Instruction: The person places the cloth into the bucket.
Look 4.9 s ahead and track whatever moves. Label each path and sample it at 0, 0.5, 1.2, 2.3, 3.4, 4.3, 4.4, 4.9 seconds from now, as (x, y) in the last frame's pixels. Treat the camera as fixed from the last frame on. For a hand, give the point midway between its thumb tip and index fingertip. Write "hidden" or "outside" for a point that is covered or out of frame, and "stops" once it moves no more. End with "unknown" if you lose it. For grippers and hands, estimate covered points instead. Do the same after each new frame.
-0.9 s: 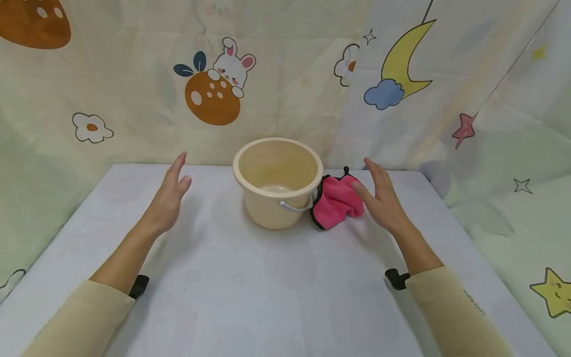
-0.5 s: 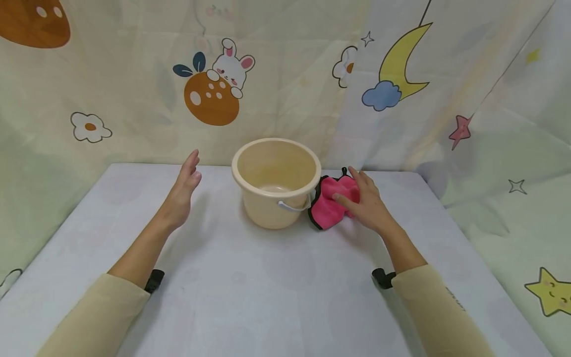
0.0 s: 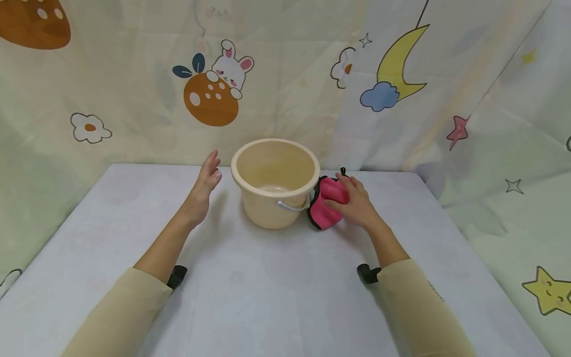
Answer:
pink and black cloth: (327, 202) (328, 202) (331, 198) (350, 174) (353, 148) (307, 137) (303, 137) (284, 148)
left hand: (219, 161) (232, 161) (238, 162) stops
right hand: (334, 186) (331, 202) (342, 197) (362, 173) (364, 144) (324, 139) (319, 140) (301, 149)

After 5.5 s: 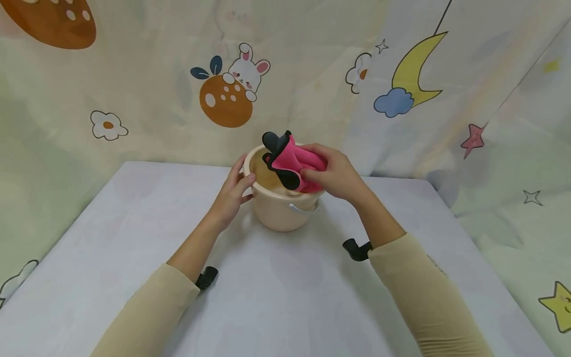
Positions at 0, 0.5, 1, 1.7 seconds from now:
pink and black cloth: (292, 164) (283, 170) (283, 176) (287, 187)
right hand: (302, 161) (290, 165) (290, 176) (292, 172)

